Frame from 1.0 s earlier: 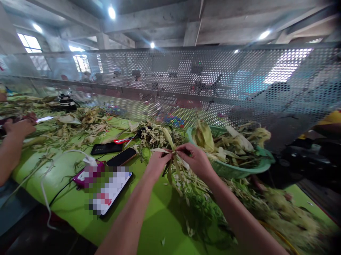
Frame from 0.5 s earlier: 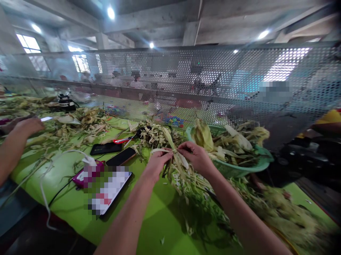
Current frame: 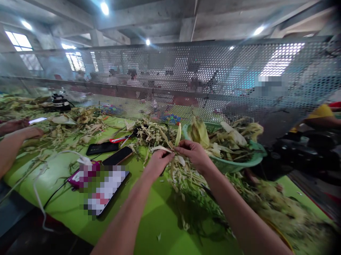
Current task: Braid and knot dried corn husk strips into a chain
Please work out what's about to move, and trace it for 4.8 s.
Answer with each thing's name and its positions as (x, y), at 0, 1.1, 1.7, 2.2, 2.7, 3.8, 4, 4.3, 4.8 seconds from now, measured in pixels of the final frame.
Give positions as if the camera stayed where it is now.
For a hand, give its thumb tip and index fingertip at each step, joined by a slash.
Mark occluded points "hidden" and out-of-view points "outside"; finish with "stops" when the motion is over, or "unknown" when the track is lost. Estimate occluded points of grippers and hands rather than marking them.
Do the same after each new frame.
corn husk braid with loose strip ends: (174, 152) (172, 151) (171, 150) (169, 150) (171, 148) (171, 148) (173, 150) (167, 149) (167, 149)
left hand: (176, 154)/(178, 153) (178, 163)/(179, 162) (172, 150)/(172, 150) (171, 150)/(167, 150) (172, 152)/(172, 150) (171, 150)/(173, 149) (173, 152)/(174, 153) (167, 148)/(168, 148) (167, 149)/(167, 150)
right hand: (175, 148)/(178, 149) (174, 152)/(172, 152) (174, 148)/(174, 147) (171, 150)/(172, 152) (173, 146)/(175, 149) (172, 147)/(172, 148) (174, 146)/(177, 149) (169, 151)/(172, 154) (171, 151)/(170, 152)

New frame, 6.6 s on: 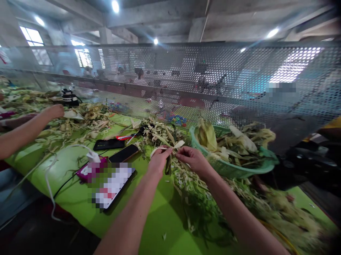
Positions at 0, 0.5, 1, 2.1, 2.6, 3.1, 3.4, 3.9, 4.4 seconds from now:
corn husk braid with loose strip ends: (173, 149) (174, 150) (174, 152) (172, 151) (177, 149) (174, 148) (176, 148) (178, 150) (182, 151)
right hand: (175, 155)/(179, 158) (178, 154)/(181, 156) (174, 160)/(171, 160) (182, 156)/(172, 151) (180, 149)/(182, 151) (176, 150)/(176, 153) (180, 148)/(180, 149) (180, 151)/(182, 150) (184, 149)/(184, 148)

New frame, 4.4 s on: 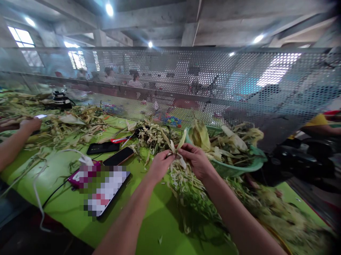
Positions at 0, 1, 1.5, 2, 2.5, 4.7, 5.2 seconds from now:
corn husk braid with loose strip ends: (176, 152) (173, 154) (173, 156) (172, 156) (169, 156) (169, 158) (168, 155)
left hand: (177, 155)/(179, 158) (171, 158)/(169, 159) stops
right hand: (178, 150)/(178, 149) (178, 153)/(178, 158) (177, 155)/(178, 159) (175, 154)/(177, 158) (173, 155)/(174, 158) (174, 159)/(171, 162) (173, 158)/(168, 157)

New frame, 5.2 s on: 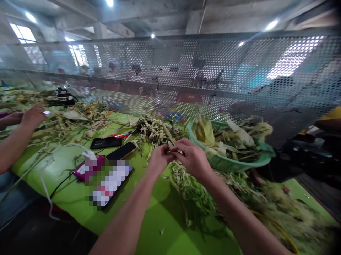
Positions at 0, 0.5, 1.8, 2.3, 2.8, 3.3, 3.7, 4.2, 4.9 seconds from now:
corn husk braid with loose strip ends: (170, 149) (162, 148) (160, 147) (160, 144) (169, 144) (170, 145) (178, 148) (176, 150) (183, 155)
left hand: (178, 156)/(172, 155) (165, 142)/(160, 142) (164, 144)/(162, 145) (163, 140)/(157, 142) (169, 143)/(165, 145) (169, 144)/(166, 149) (179, 149)/(179, 152) (184, 157)/(184, 159) (189, 164)/(187, 167)
right hand: (175, 152)/(171, 152) (166, 158)/(162, 157) (164, 159)/(161, 155) (163, 161)/(162, 164) (173, 149)/(172, 151) (177, 145)/(178, 148) (182, 142)/(184, 144) (177, 147)/(176, 148) (179, 146)/(180, 147)

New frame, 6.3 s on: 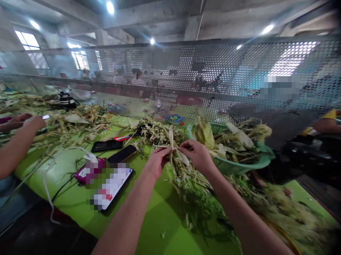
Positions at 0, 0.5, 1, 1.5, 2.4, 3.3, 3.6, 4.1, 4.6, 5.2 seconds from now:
left hand: (172, 148)/(170, 147) (175, 150)/(168, 145) (172, 147)/(168, 146) (174, 149)/(171, 146) (177, 154)/(177, 150) (177, 152)/(174, 149) (175, 149)/(170, 147) (174, 150)/(171, 147) (175, 149)/(168, 149) (174, 149)/(170, 147)
right hand: (179, 147)/(181, 147) (175, 155)/(176, 156) (174, 153)/(177, 156) (177, 152)/(180, 154) (178, 151)/(177, 150) (177, 149)/(177, 148) (175, 152)/(176, 150) (176, 150)/(177, 148) (177, 152)/(175, 149) (175, 149)/(176, 152)

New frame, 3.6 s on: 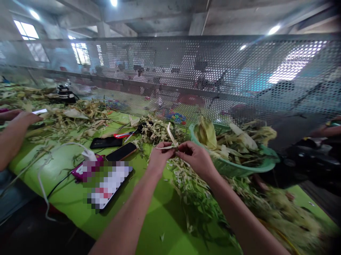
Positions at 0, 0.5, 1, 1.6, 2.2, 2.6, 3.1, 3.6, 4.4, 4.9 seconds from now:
corn husk braid with loose strip ends: (175, 147) (176, 147) (174, 147) (175, 147) (175, 146) (174, 147) (178, 148) (179, 150) (183, 154) (180, 148)
left hand: (178, 149)/(172, 146) (176, 149)/(173, 146) (178, 149)/(170, 148) (176, 149)/(172, 147) (178, 148)/(173, 145) (175, 146)/(170, 144) (177, 148)/(176, 148) (180, 149)/(179, 151) (188, 160)/(182, 160) (179, 150)/(175, 148)
right hand: (177, 152)/(178, 150) (179, 150)/(179, 148) (179, 152)/(177, 149) (177, 149)/(178, 152) (179, 150)/(179, 151) (177, 150)/(179, 153) (180, 146)/(182, 149) (181, 146)/(184, 149) (181, 147)/(184, 150) (192, 146)/(192, 144)

